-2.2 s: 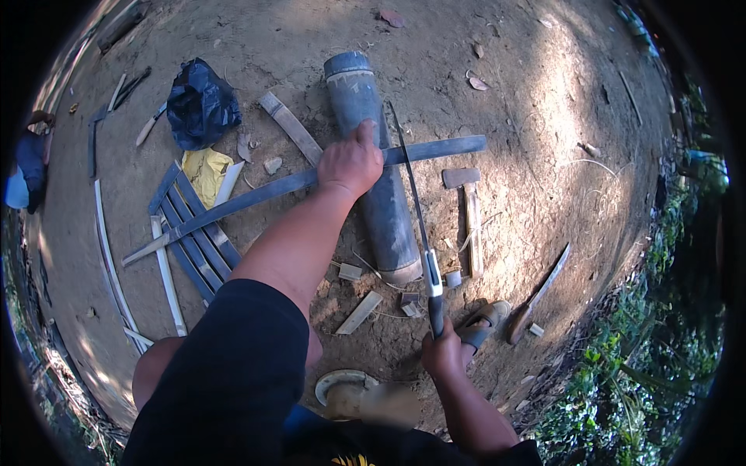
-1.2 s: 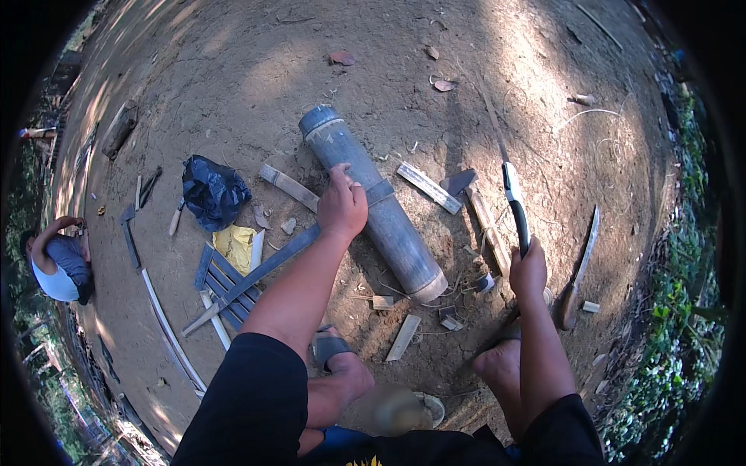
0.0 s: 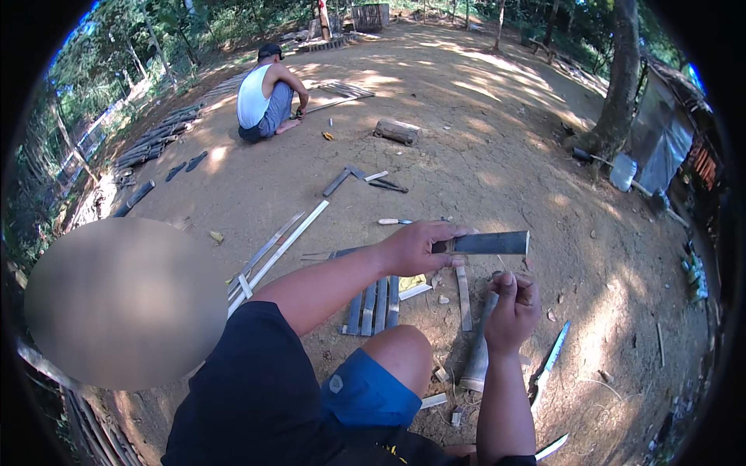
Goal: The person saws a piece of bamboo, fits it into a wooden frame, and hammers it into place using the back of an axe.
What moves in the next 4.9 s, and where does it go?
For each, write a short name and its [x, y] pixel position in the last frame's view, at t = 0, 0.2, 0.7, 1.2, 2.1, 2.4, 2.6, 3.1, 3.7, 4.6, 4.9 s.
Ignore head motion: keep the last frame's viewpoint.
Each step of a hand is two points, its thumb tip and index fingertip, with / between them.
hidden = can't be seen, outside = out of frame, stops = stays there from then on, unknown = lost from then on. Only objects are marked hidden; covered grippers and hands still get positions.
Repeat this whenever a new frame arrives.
long dark bamboo strip: [449, 245] [408, 222] [245, 256] [216, 112] [297, 226] [388, 294] [409, 324] [432, 340] [429, 340] [431, 341] [435, 340]
left hand: [457, 268]/[468, 233] [433, 246]/[441, 212] [315, 175]/[320, 191] [191, 106]/[215, 135] [142, 209]/[165, 206] [295, 261]/[313, 263] [334, 299]/[352, 301] [333, 339]/[335, 344] [339, 339]/[337, 339] stops
right hand: [508, 274]/[504, 280] [491, 241]/[485, 249] [381, 239]/[388, 250] [312, 270]/[327, 274] [506, 404]/[527, 385] [499, 387]/[517, 362] [472, 366]/[482, 334] [454, 347]/[447, 334] [450, 345]/[443, 334] [411, 338]/[416, 336] [415, 348]/[421, 333]

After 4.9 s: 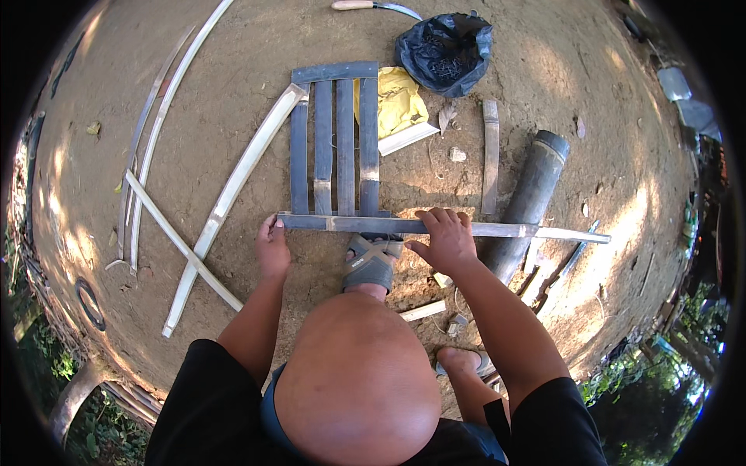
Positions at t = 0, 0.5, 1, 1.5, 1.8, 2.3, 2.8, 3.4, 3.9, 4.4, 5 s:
long dark bamboo strip: [443, 227] [444, 229] [416, 222] [408, 216] [409, 215] [404, 214] [402, 214] [403, 211] [401, 213] [417, 217] [417, 216]
left hand: [280, 218]/[281, 212] [277, 220]/[281, 212] [278, 220]/[284, 215] [277, 219]/[286, 212] [275, 219]/[282, 210] [307, 210]/[300, 211] [309, 204]/[305, 208] [313, 197]/[316, 196] [307, 202]/[310, 199] [294, 206]/[295, 203] [286, 204]/[290, 200]
right hand: [412, 244]/[422, 212] [382, 234]/[392, 207] [399, 231]/[397, 213] [411, 222]/[408, 207] [411, 223]/[409, 206] [417, 221]/[415, 207] [413, 227]/[407, 199] [415, 225]/[415, 198] [408, 230]/[407, 203] stops

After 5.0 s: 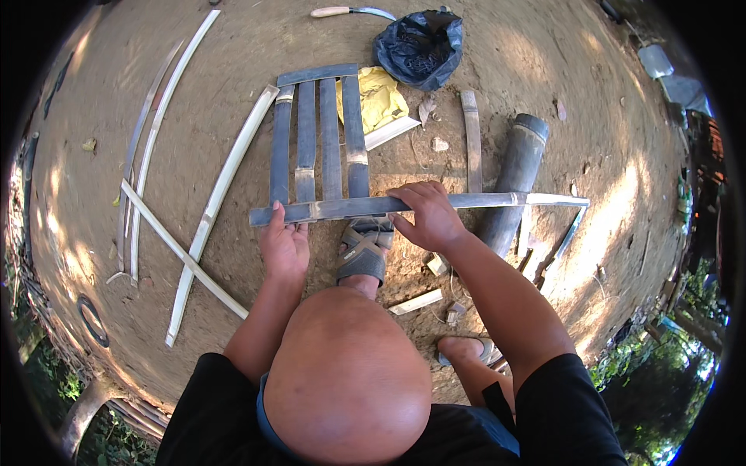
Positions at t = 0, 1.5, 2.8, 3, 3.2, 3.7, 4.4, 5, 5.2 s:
long dark bamboo strip: [402, 204] [400, 205] [500, 251] [512, 266] [538, 253] hidden hidden hidden hidden
left hand: [276, 203]/[280, 200] [274, 205]/[278, 203] [449, 245]/[448, 221] [473, 253]/[478, 232] [522, 264]/[536, 247] unknown
right hand: [395, 218]/[391, 194] [392, 218]/[389, 195] [469, 253]/[473, 229] [481, 262]/[487, 239] [529, 263]/[542, 240] unknown

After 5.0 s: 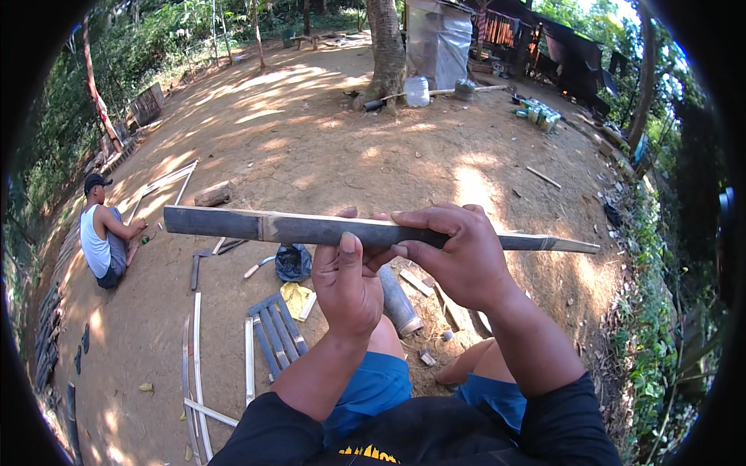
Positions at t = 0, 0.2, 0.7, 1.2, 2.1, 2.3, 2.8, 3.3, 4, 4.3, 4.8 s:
long dark bamboo strip: [390, 234] [389, 237] [384, 170] [410, 109] [378, 288] [368, 297] [370, 292] [375, 288] stops
hand saw with black and white handle: [483, 319] [483, 319] [483, 319] [483, 319] [483, 319] [483, 319] [483, 319] [451, 263] [451, 261] [423, 299] [420, 302]
left hand: [342, 239]/[349, 208] [344, 238]/[351, 211] [349, 163]/[366, 153] [424, 99]/[421, 83] [387, 291]/[391, 277] [389, 297]/[392, 282] [386, 293]/[388, 278] [375, 276]/[367, 265] [372, 280]/[364, 276] [384, 281]/[366, 273] [392, 284]/[366, 270]
right hand: [402, 251]/[399, 219] [403, 245]/[400, 215] [453, 241]/[453, 210] [427, 191]/[457, 127] [457, 337]/[465, 329] [453, 333]/[459, 326] [452, 323]/[457, 317] [481, 322]/[488, 308] [461, 321]/[462, 317] [440, 349]/[444, 344] [435, 345]/[439, 340]

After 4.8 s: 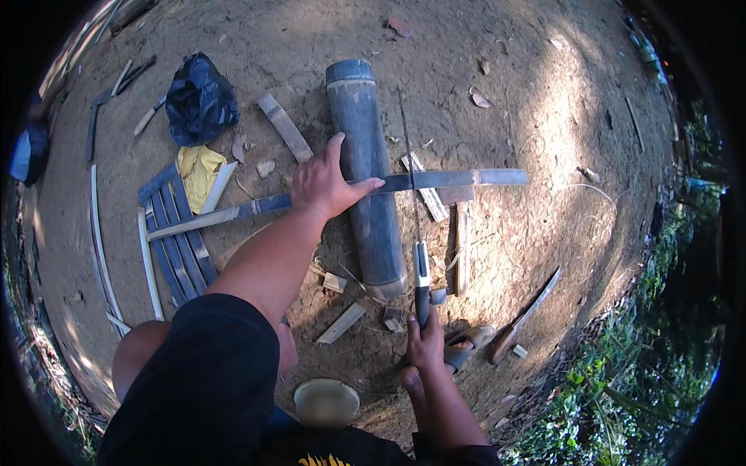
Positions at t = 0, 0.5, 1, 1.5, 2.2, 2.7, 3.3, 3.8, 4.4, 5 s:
left hand: [378, 185]/[337, 134] [373, 184]/[336, 132] [388, 176]/[369, 122] stops
right hand: [412, 316]/[421, 304] [410, 311]/[417, 306] [405, 312]/[414, 305] [404, 315]/[413, 304] [404, 315]/[412, 307] [402, 313]/[408, 305] [406, 317]/[413, 311] [400, 311]/[407, 306] stops

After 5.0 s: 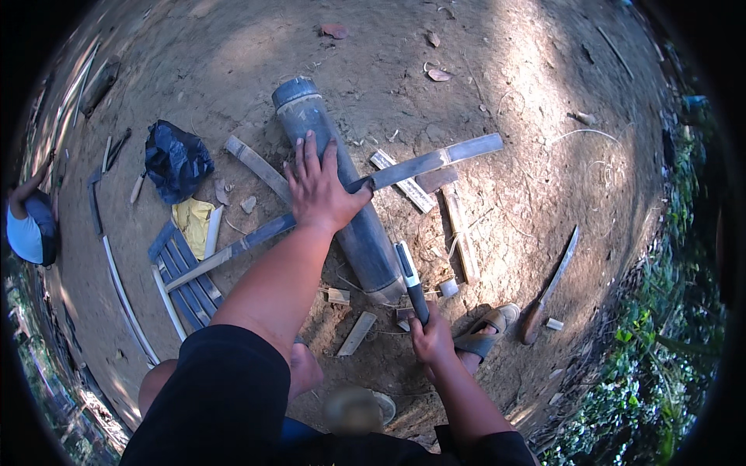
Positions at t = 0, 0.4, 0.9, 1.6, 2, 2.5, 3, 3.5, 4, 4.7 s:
hand saw with black and white handle: [397, 239] [396, 232] [400, 243] [418, 229] [414, 237] [417, 248] [408, 222] [415, 240] [407, 221] [409, 229]
right hand: [412, 316]/[419, 309] [410, 312]/[417, 305] [413, 321]/[420, 313] [419, 326]/[425, 306] [419, 324]/[430, 308] [422, 325]/[432, 314] [422, 314]/[429, 307] [427, 321]/[432, 317] [423, 311]/[428, 306] [424, 311]/[427, 307]

